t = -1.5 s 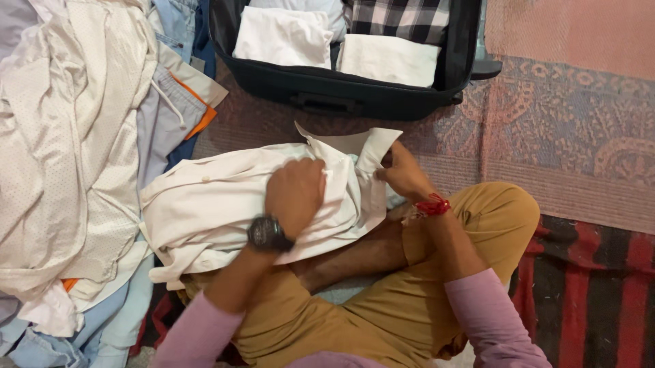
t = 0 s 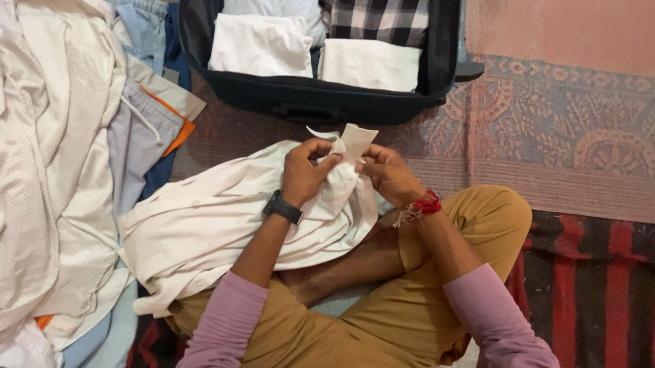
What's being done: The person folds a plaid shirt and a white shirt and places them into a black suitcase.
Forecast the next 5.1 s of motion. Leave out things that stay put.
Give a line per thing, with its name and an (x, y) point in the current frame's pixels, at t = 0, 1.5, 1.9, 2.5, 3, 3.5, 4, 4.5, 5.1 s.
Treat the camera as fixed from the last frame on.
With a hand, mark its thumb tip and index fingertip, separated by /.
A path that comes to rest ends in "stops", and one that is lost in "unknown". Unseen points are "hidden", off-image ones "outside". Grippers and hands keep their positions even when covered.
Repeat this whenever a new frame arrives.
left hand: (340, 157)/(335, 148) (340, 161)/(340, 161) (341, 162)/(341, 158) (350, 161)/(349, 155) (347, 157)/(346, 155) (348, 160)/(350, 145) (351, 159)/(352, 151) (335, 151)/(339, 139) (342, 190)/(336, 180)
right hand: (359, 168)/(352, 155) (350, 163)/(348, 154) (347, 164)/(349, 156) (357, 158)/(360, 150) (353, 161)/(355, 154) (356, 159)/(357, 152) (359, 156)/(359, 155) (356, 160)/(348, 147) (369, 142)/(371, 139)

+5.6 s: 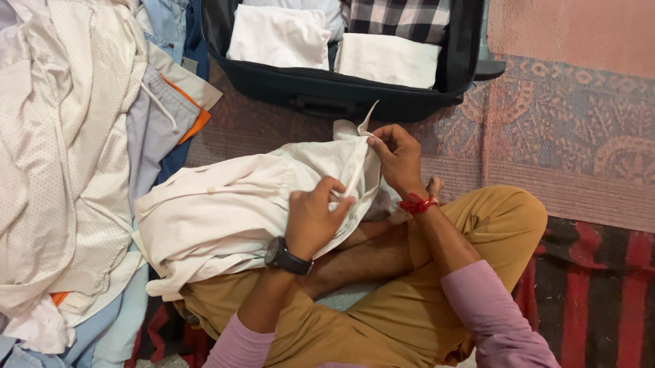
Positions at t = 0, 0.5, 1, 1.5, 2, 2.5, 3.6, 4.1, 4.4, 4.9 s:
left hand: (352, 200)/(340, 190) (361, 224)/(366, 208) (350, 166)/(341, 163) (344, 160)/(341, 158) (351, 162)/(347, 145) (352, 175)/(338, 153) (347, 166)/(344, 160) (346, 167)/(341, 155) (348, 164)/(344, 157) (342, 158)/(337, 151)
right hand: (370, 137)/(374, 138) (371, 133)/(376, 134) (368, 134)/(368, 135) (367, 140)/(365, 130) (363, 145)/(358, 146) (366, 160)/(357, 130) (350, 163)/(350, 165) (357, 159)/(349, 157) (359, 157)/(350, 155) (359, 155)/(361, 153)

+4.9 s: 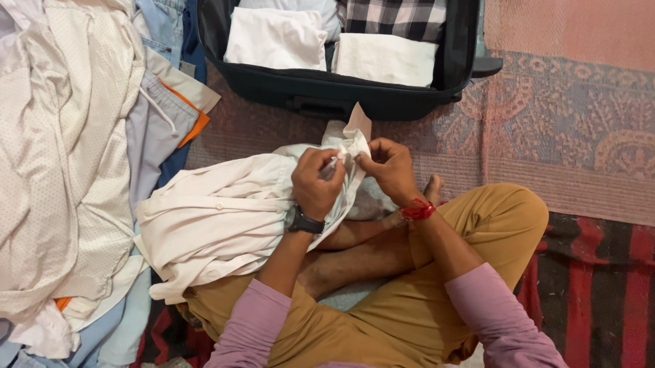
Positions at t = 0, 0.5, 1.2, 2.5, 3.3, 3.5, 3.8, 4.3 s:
left hand: (341, 160)/(336, 153) (346, 159)/(344, 155) (352, 163)/(349, 158) (353, 161)/(346, 148) (346, 159)/(341, 152) (346, 162)/(340, 156) (339, 171)/(326, 150) (335, 185)/(333, 172)

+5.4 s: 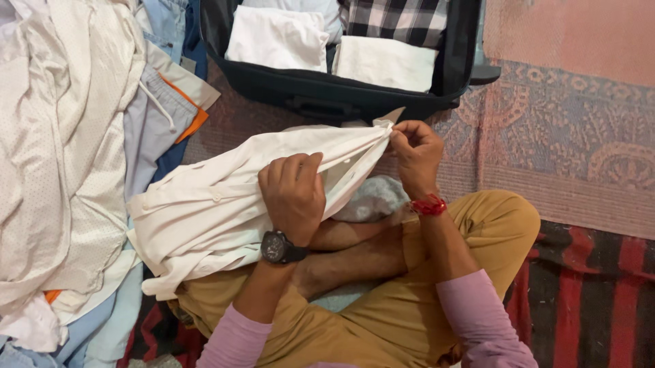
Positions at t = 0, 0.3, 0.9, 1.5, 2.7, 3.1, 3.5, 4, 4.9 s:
left hand: (315, 171)/(317, 155) (332, 177)/(327, 167) (323, 162)/(320, 156) (343, 143)/(338, 140) (344, 152)/(342, 146) (350, 155)/(350, 147) (345, 155)/(343, 149) (354, 160)/(348, 158) (351, 158)/(350, 152)
right hand: (395, 130)/(395, 127) (383, 135)/(379, 134) (338, 181)/(355, 182) (364, 151)/(359, 153) (359, 156)/(357, 157) (359, 154)/(359, 154) (361, 157)/(365, 156) (364, 162)/(364, 168) (360, 161)/(360, 162)

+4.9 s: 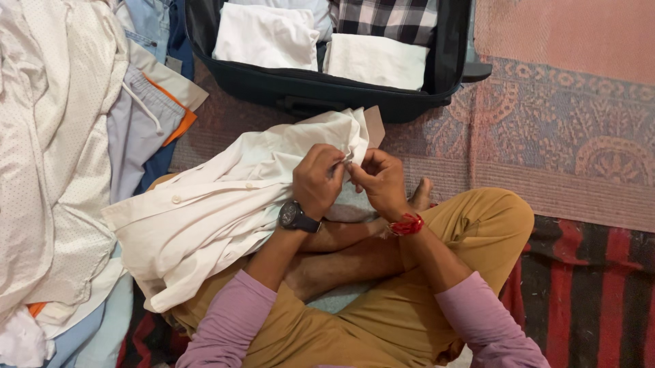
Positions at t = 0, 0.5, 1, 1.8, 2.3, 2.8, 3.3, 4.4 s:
left hand: (341, 161)/(340, 155) (348, 163)/(344, 156) (347, 164)/(352, 156) (350, 166)/(345, 160) (344, 162)/(344, 157) (347, 164)/(340, 162) (342, 162)/(345, 159) (347, 138)/(344, 132)
right hand: (350, 164)/(351, 164) (354, 160)/(354, 159) (356, 159)/(356, 160) (353, 158)/(353, 161) (353, 158)/(352, 163) (350, 164)/(349, 164) (346, 155)/(354, 165) (351, 140)/(352, 142)

